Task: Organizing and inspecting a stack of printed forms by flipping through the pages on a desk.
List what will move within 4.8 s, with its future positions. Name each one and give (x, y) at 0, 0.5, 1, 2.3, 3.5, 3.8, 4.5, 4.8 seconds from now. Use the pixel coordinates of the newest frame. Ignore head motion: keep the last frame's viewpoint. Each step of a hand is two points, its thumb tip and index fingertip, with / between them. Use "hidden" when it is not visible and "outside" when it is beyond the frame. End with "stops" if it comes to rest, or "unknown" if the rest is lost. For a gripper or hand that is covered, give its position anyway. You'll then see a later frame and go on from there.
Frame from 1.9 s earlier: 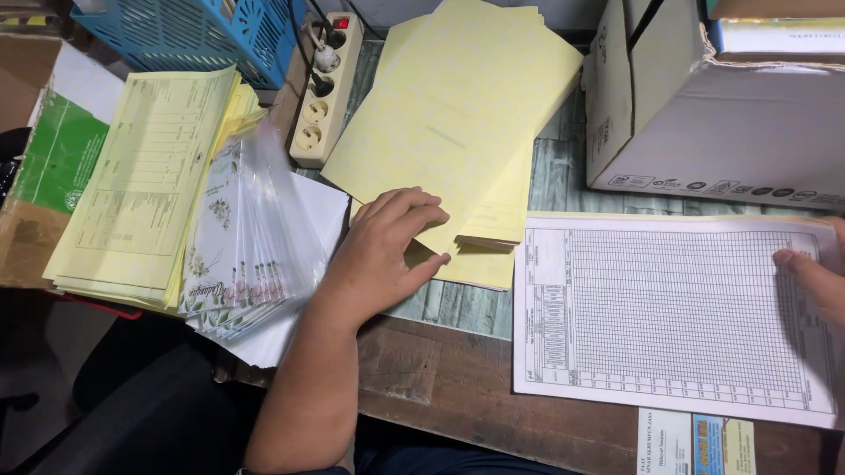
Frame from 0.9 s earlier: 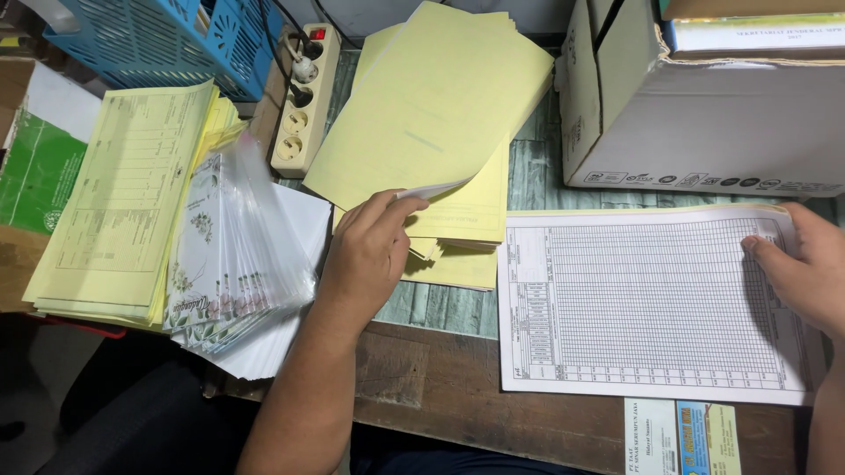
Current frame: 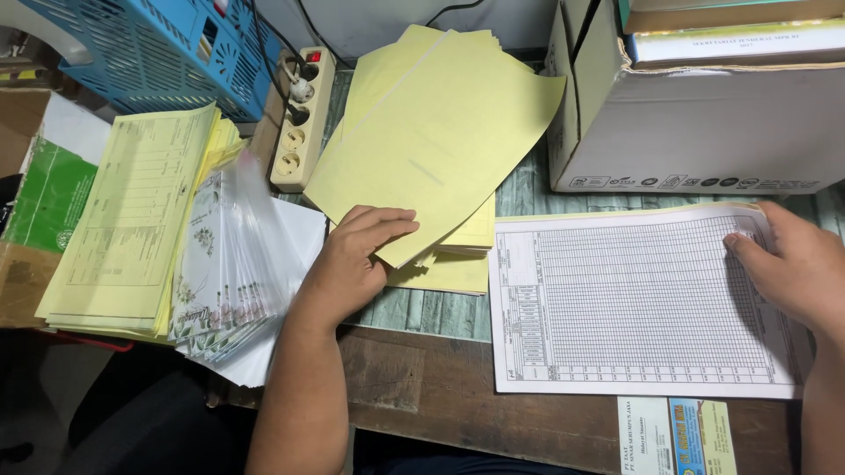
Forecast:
stack of printed forms: (643, 301) (644, 300) (653, 304) (648, 293) (670, 311) (669, 311) (662, 310) (661, 305)
yellow-backed form set with two small tables: (433, 148) (428, 156) (510, 291) (655, 313) (676, 318) (675, 318) (669, 317) (668, 315)
yellow-backed form set with dense tables: (376, 82) (376, 82) (376, 82) (376, 82) (376, 82) (413, 135) (423, 122) (442, 125)
left hand: (382, 256)/(417, 222) (392, 230)/(405, 211) (357, 364)/(362, 327) (530, 294)/(510, 244) (410, 248)/(413, 206) (384, 210)/(385, 189) (382, 218)/(408, 196) (410, 228)/(403, 226)
right hand: (736, 234)/(739, 231) (743, 233)/(733, 232) (749, 241)/(729, 233) (739, 248)/(732, 216) (775, 245)/(786, 206) (775, 244)/(785, 196) (774, 239)/(779, 207) (768, 239)/(768, 211)

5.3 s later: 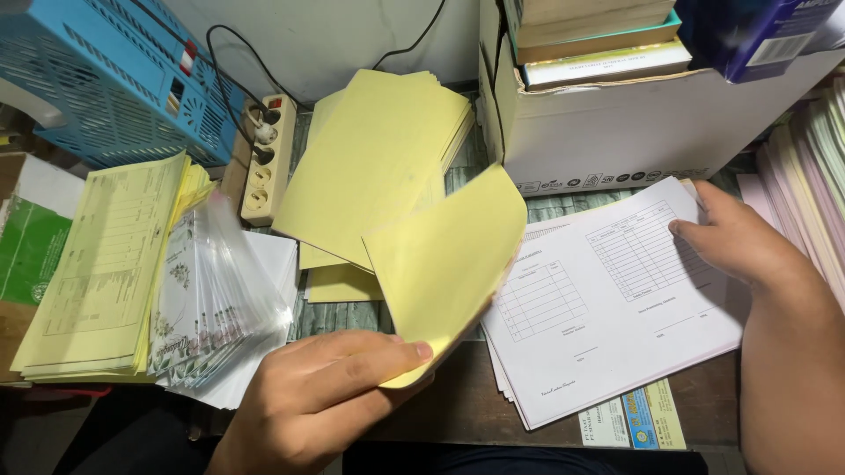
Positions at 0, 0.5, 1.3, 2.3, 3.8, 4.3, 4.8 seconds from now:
stack of printed forms: (607, 297) (547, 258) (610, 285) (605, 336) (599, 293) (577, 337) (595, 343)
yellow-backed form set with two small tables: (610, 301) (554, 262) (666, 200) hidden hidden hidden hidden
yellow-backed form set with dense tables: (446, 270) (658, 325) (592, 307) (621, 339) (599, 302) (578, 342) (587, 348)
left hand: (397, 398)/(391, 392) (528, 361)/(586, 360) (513, 367)/(476, 303) (447, 327)/(444, 314) (444, 323)/(444, 297) (470, 341)/(467, 292) (486, 367)/(491, 301)

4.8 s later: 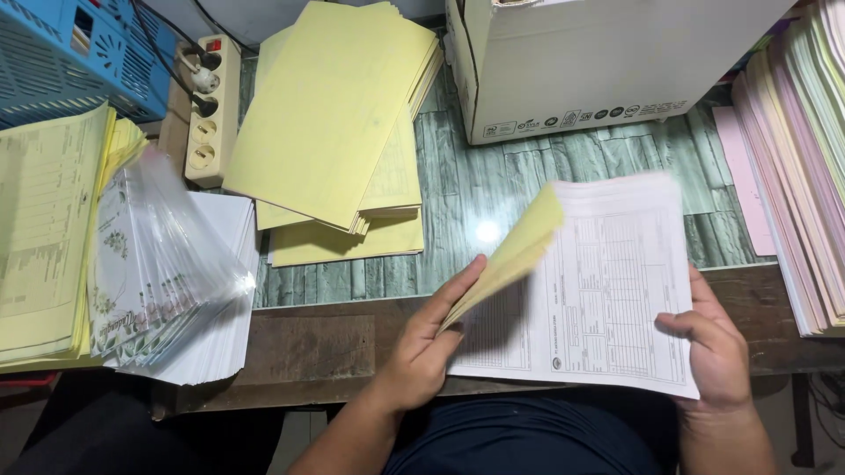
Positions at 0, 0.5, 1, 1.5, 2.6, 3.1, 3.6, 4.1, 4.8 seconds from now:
stack of printed forms: (570, 290) (559, 283) (553, 296) (554, 288) (551, 292) (595, 260) (575, 290) (554, 276) (553, 286)
yellow-backed form set with dense tables: (561, 297) (556, 297) (553, 304) (554, 304) (550, 310) (581, 291) (567, 319) (554, 302) (553, 316)
left hand: (460, 323)/(462, 254) (462, 311)/(450, 241) (436, 290)/(447, 230) (439, 300)/(434, 250) (438, 305)/(431, 271) (441, 313)/(441, 259) (447, 311)/(449, 259) (435, 298)/(426, 256) (431, 306)/(426, 262)
right hand: (661, 321)/(666, 250) (660, 316)/(666, 245) (670, 323)/(675, 250) (654, 336)/(650, 271) (654, 333)/(638, 293) (675, 361)/(681, 306) (665, 364)/(667, 308) (664, 338)/(640, 296) (663, 357)/(647, 298)

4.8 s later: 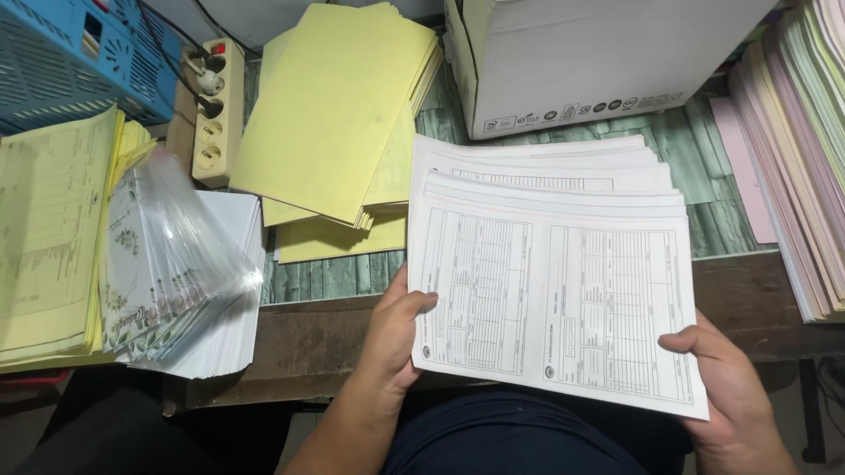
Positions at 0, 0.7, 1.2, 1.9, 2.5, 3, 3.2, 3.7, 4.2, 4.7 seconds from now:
stack of printed forms: (552, 274) (555, 282) (550, 271) (581, 181) (576, 215) (573, 227) (575, 213) (553, 281) (583, 280) (558, 275)
yellow-backed form set with dense tables: (552, 303) (553, 309) (551, 303) (573, 227) (573, 222) (573, 232) (575, 221) (553, 285) (581, 286) (558, 287)
left hand: (432, 296)/(426, 254) (436, 283)/(418, 238) (450, 242)/(438, 233) (420, 236)/(412, 212) (412, 231)/(397, 217) (425, 245)/(395, 208) (421, 236)/(419, 206) (434, 289)/(440, 235) (443, 326)/(439, 254) (442, 305)/(428, 241)
right hand: (662, 342)/(645, 285) (670, 331)/(654, 273) (650, 260)/(650, 233) (705, 235)/(720, 208) (725, 245)/(775, 219) (674, 249)/(725, 219) (668, 257)/(685, 245) (653, 313)/(643, 253) (693, 356)/(685, 298) (660, 333)/(659, 249)

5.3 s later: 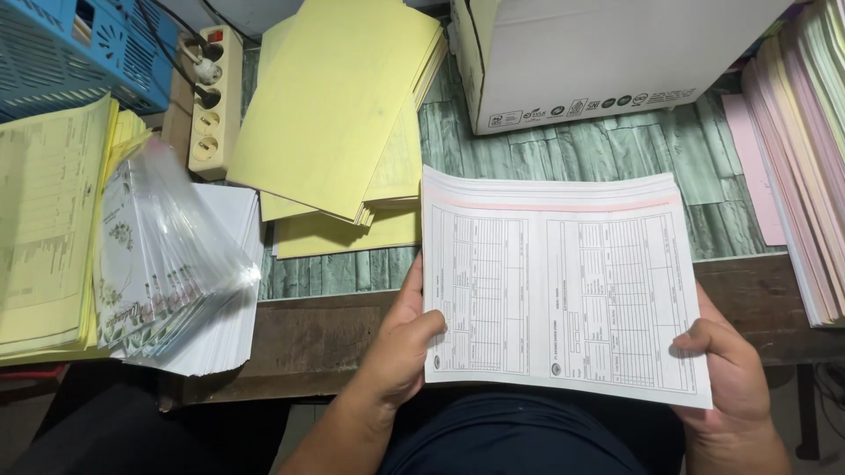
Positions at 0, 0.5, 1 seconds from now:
left hand: (444, 321)/(426, 249) (439, 296)/(429, 246) (436, 307)/(426, 251)
right hand: (679, 345)/(653, 260) (656, 334)/(658, 256) (660, 333)/(645, 263)

